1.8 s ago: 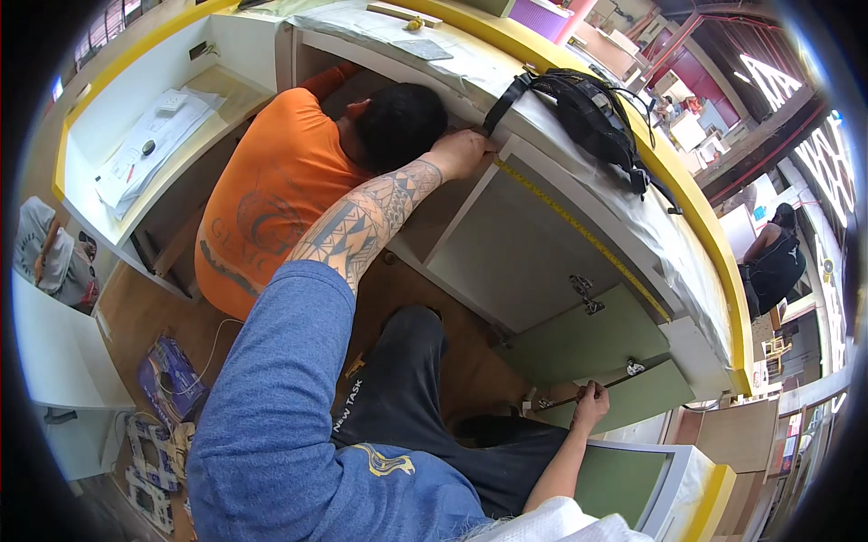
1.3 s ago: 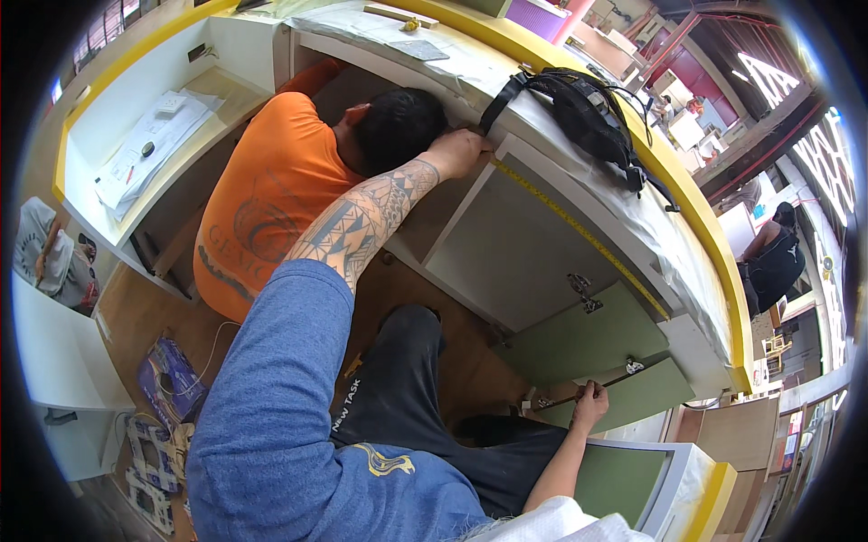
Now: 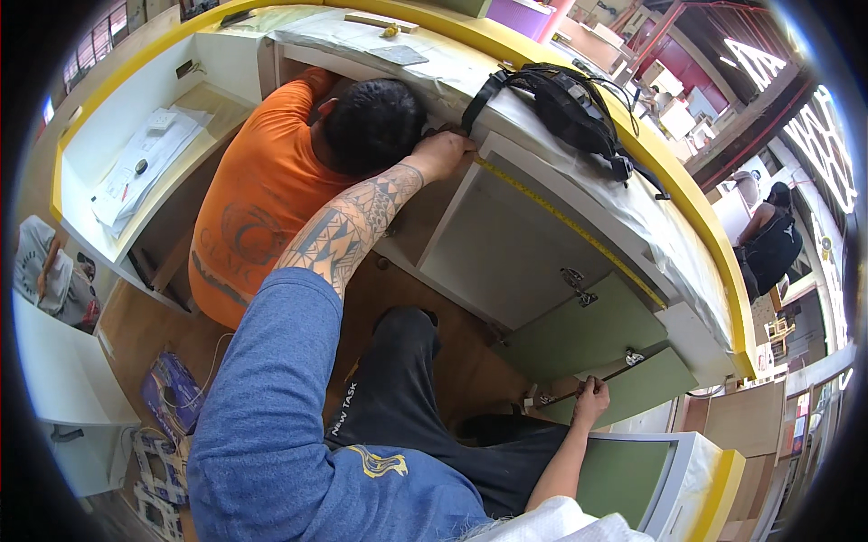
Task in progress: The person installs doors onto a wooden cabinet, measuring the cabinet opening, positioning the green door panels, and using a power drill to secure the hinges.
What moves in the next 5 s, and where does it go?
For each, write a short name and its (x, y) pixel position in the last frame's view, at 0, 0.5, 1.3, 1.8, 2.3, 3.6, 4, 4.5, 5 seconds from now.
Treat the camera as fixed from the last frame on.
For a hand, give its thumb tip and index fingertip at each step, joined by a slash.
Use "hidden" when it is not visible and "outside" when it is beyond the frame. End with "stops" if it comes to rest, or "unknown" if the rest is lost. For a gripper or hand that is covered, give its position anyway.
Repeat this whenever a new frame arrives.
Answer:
orange and black tape measure: (464, 153) (426, 184) (471, 242) (672, 220) (664, 228) stops
green door panel with hinges: (586, 329) (586, 329) (586, 329) (586, 329) (586, 329) (563, 285) (534, 301) (472, 326) (451, 326)
green door panel with hinges: (635, 383) (635, 383) (635, 383) (635, 383) (635, 383) (615, 394) (599, 398) (576, 398) (561, 400)
left hand: (474, 153)/(472, 148) (446, 189)/(446, 184) (496, 260)/(493, 254) (686, 249)/(688, 229) (652, 316)/(661, 311) (558, 263)/(567, 248) (515, 285)/(531, 272) (440, 333)/(472, 326) (416, 335)/(445, 329)
right hand: (592, 373)/(589, 375) (590, 375)/(589, 378) (585, 374)/(582, 374) (576, 377)/(572, 377) (653, 353)/(653, 353) (653, 372)/(658, 387) (613, 380)/(614, 382) (587, 401)/(587, 397) (566, 410)/(567, 405)

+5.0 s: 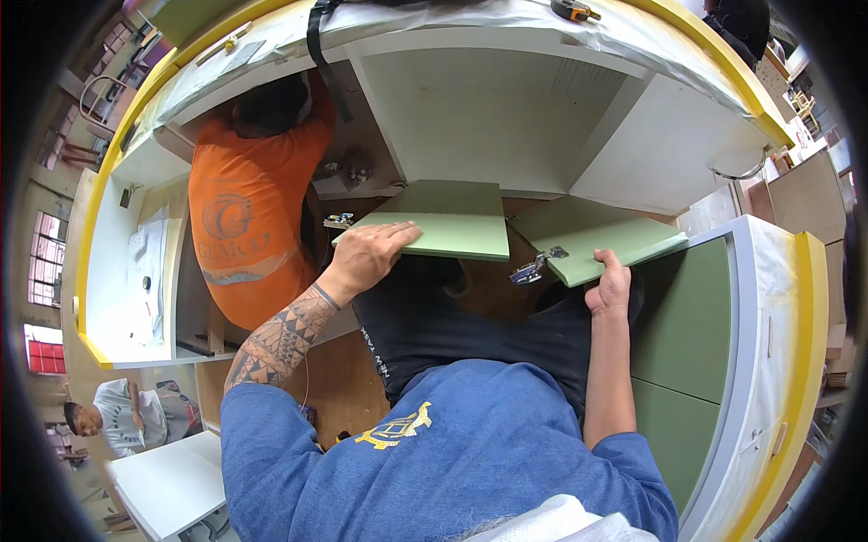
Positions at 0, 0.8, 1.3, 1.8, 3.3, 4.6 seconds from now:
green door panel with hinges: (438, 221) (432, 217) (434, 216) (452, 194) (454, 145) hidden
green door panel with hinges: (594, 238) (580, 243) (579, 242) (579, 246) (575, 237) (576, 235)
left hand: (399, 247)/(418, 227) (383, 246)/(405, 225) (379, 246)/(401, 225) (400, 198)/(420, 182) (412, 131)/(424, 112) unknown
right hand: (598, 247)/(598, 241) (570, 257)/(575, 249) (567, 255)/(568, 250) (560, 258)/(560, 254) (571, 250)/(569, 248) (573, 259)/(575, 252)

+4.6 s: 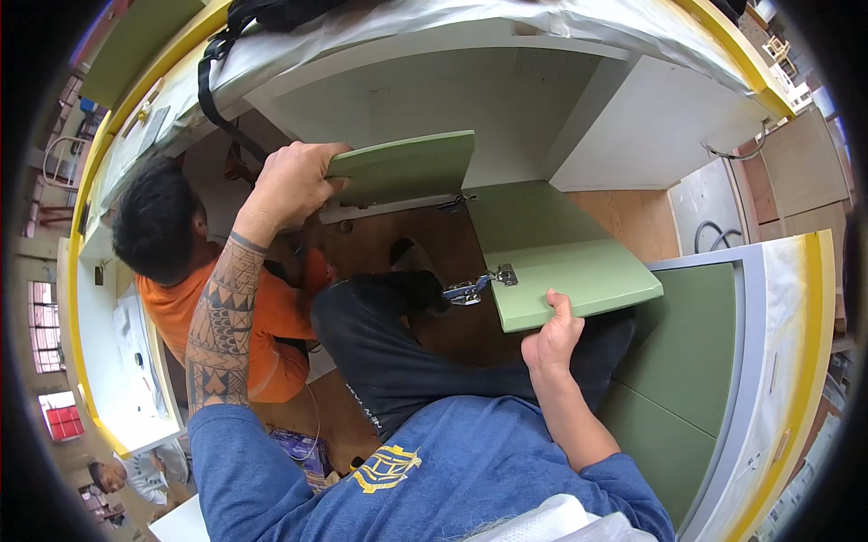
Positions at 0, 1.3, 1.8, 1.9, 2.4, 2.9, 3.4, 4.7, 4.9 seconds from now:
green door panel with hinges: hidden (399, 164) (385, 165) (395, 155) (414, 150) (400, 157) stops
green door panel with hinges: (556, 255) (629, 185) (600, 163) (609, 161) (615, 159) (607, 151) (607, 151) (616, 156) (616, 160)
right hand: (554, 289)/(556, 279) (630, 150)/(630, 154) (646, 96)/(626, 102) (647, 89)/(632, 101) (622, 86)/(646, 114) (531, 199)/(537, 194) (513, 213)/(522, 203) (554, 156)/(567, 141) (585, 119)/(604, 107)

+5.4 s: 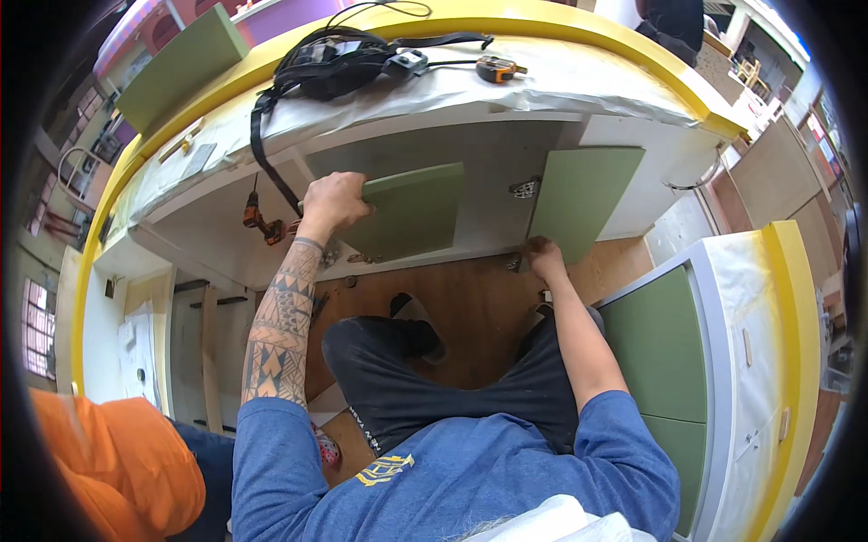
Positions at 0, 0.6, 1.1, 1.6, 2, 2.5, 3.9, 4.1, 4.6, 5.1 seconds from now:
orange and black tape measure: (496, 69) (496, 69) (496, 69) (496, 69) (496, 69) (482, 70) (257, 207) (270, 189) (280, 180) (283, 177)
green door panel with hinges: (406, 213) (401, 219) (437, 237) (492, 278) (507, 285) (486, 289) stops
left hand: (368, 206)/(361, 187) (370, 212)/(365, 190) (403, 233)/(402, 211) (462, 271)/(465, 251) (486, 274)/(486, 257) (501, 76)/(486, 52) (269, 192)/(266, 189) (283, 175)/(279, 173) (288, 170)/(284, 167) (289, 169)/(286, 168)
right hand: (520, 239)/(527, 232) (502, 251)/(509, 243) (504, 251)/(516, 230) (518, 269)/(544, 235) (547, 261)/(566, 239) (546, 278)/(563, 255) (554, 118)/(554, 117) (573, 110)/(577, 113) (583, 112)/(588, 117) (586, 111)/(588, 117)

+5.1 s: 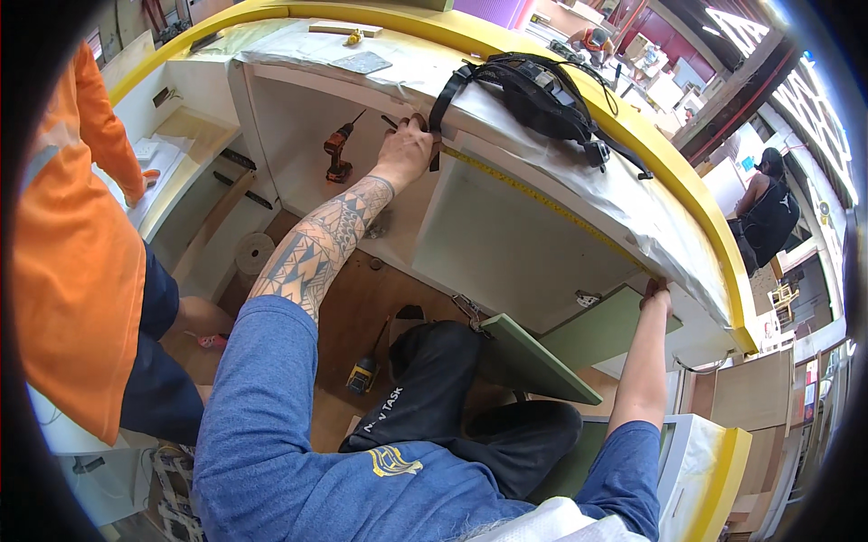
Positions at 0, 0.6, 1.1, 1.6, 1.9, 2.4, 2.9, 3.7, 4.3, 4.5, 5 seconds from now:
orange and black tape measure: (422, 142) (425, 145) (424, 144) (425, 144) (427, 143) (424, 145) (382, 173) (397, 222) (380, 225) stops
left hand: (436, 142)/(432, 138) (454, 151)/(431, 140) (451, 149)/(431, 136) (453, 149)/(430, 135) (449, 148)/(429, 137) (447, 148)/(426, 137) (399, 183)/(392, 173) (417, 232)/(407, 222) (402, 235)/(390, 226) stops
right hand: (663, 270)/(660, 275) (663, 270)/(661, 273) (661, 270)/(661, 270) (661, 272)/(662, 271) (662, 273)/(663, 271) (662, 277)/(661, 273) (659, 331)/(659, 330) (606, 401)/(604, 400) (598, 398)/(598, 397) stops

